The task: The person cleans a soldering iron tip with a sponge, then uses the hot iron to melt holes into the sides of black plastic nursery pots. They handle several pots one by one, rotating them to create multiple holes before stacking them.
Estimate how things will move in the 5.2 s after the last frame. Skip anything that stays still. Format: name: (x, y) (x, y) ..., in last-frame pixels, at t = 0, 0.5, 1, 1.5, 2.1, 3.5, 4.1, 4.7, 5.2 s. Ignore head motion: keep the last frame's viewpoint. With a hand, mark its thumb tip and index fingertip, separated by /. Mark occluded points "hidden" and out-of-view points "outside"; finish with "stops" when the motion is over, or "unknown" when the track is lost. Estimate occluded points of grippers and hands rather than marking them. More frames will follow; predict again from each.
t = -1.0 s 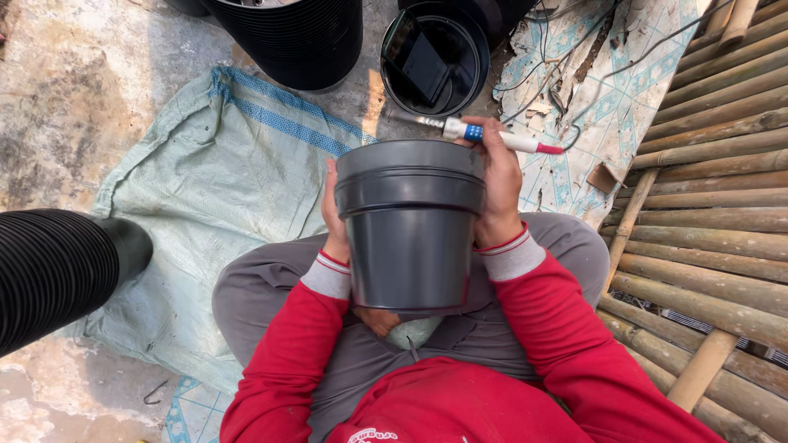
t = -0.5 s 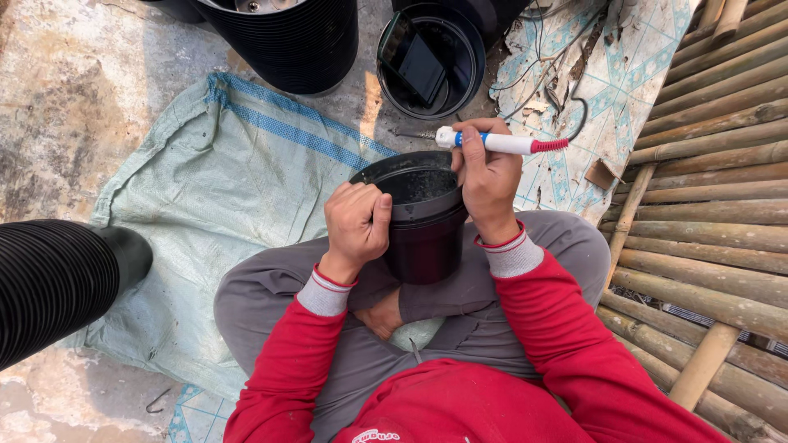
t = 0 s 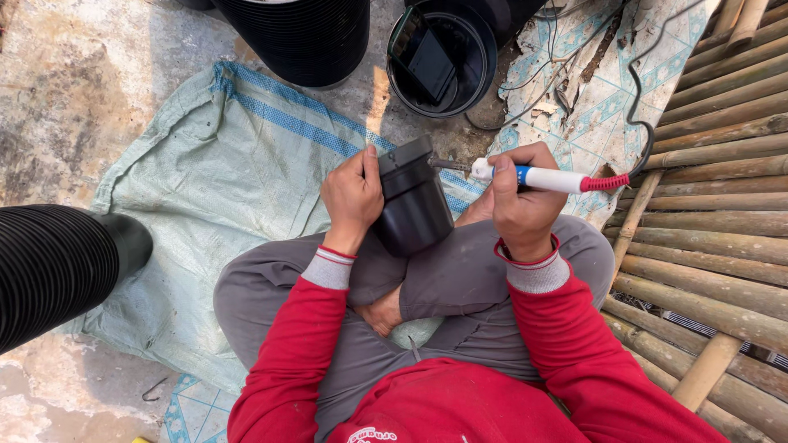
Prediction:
black plastic nursery pot: (408, 197) (412, 194) (413, 193) (415, 192) (415, 190) (405, 239) (414, 266) outside outside
white, blue and red soldering iron: (527, 177) (489, 180) (486, 176) (469, 158) (462, 155) (481, 134) (538, 128) (574, 108) (584, 107)
left hand: (373, 148)/(372, 174) (380, 143)/(376, 170) (383, 143)/(379, 169) (383, 138)/(379, 166) (384, 136)/(380, 164) (286, 174)/(346, 164) (375, 261)/(364, 247) outside (121, 23)/(139, 38)
right hand: (500, 158)/(501, 162) (463, 164)/(467, 169) (461, 163)/(464, 168) (440, 151)/(451, 159) (432, 150)/(444, 159) (508, 119)/(475, 110) (553, 121)/(531, 116) (602, 109)/(569, 109) (607, 100)/(574, 95)

